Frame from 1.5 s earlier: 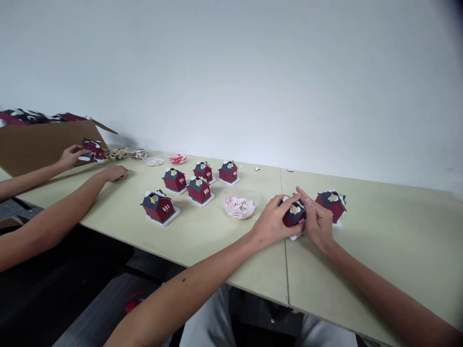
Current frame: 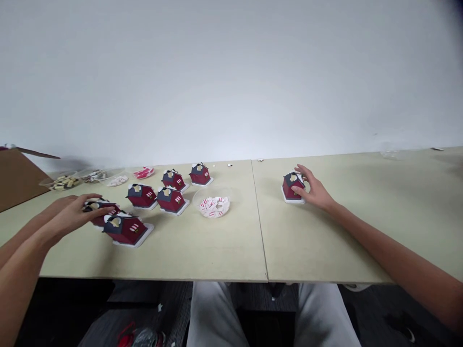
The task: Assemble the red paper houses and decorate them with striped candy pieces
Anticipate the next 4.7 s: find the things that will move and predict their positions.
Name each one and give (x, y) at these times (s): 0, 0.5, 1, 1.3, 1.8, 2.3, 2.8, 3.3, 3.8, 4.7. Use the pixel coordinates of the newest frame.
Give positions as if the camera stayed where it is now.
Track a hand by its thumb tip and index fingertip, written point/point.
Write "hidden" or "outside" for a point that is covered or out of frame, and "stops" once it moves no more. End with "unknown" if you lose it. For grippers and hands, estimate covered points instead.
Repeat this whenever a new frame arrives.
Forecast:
red paper house with dark roof: (293, 186) (289, 185) (289, 186) (285, 188) (276, 191) (279, 192) (276, 194) (276, 195) (276, 196) (265, 211)
red and white striped candy piece: hidden hidden (220, 199) (243, 185) (267, 194) (269, 194) (266, 193) (267, 194) (267, 195) hidden
left hand: (122, 205)/(106, 199) (216, 198)/(220, 193) (219, 199)/(221, 199) (248, 185)/(246, 188) (269, 194)/(267, 192) (270, 195)/(269, 194) (270, 194)/(267, 195) (270, 196)/(267, 197) (271, 196)/(266, 196) (278, 221)/(264, 192)
right hand: (293, 187)/(298, 166) (286, 184)/(288, 168) (286, 184)/(289, 169) (282, 188)/(286, 169) (278, 188)/(277, 169) (287, 181)/(280, 172) (282, 182)/(276, 178) (283, 182)/(277, 179) (282, 183)/(276, 180) (311, 180)/(315, 164)

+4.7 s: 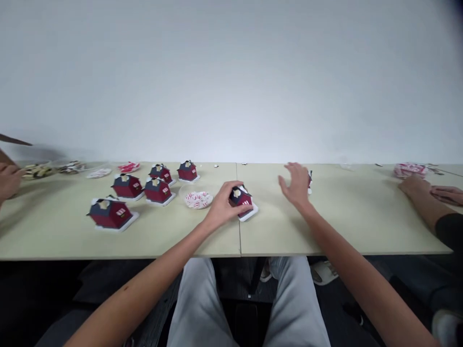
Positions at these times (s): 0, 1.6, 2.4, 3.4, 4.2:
red paper house with dark roof: (242, 201) (78, 206) stops
red paper house with dark roof: (308, 180) (267, 190) (259, 183) (259, 185) (253, 190)
red and white striped candy piece: hidden hidden (248, 182) (244, 189) (245, 192)
left hand: (250, 206)/(241, 184) (204, 193)/(204, 192) (251, 182)/(251, 186) (246, 188)/(246, 192) (248, 193)/(248, 192)
right hand: (280, 179)/(284, 167) (267, 191)/(272, 175) (259, 187)/(260, 169) (257, 189)/(262, 171) (248, 194)/(256, 174)

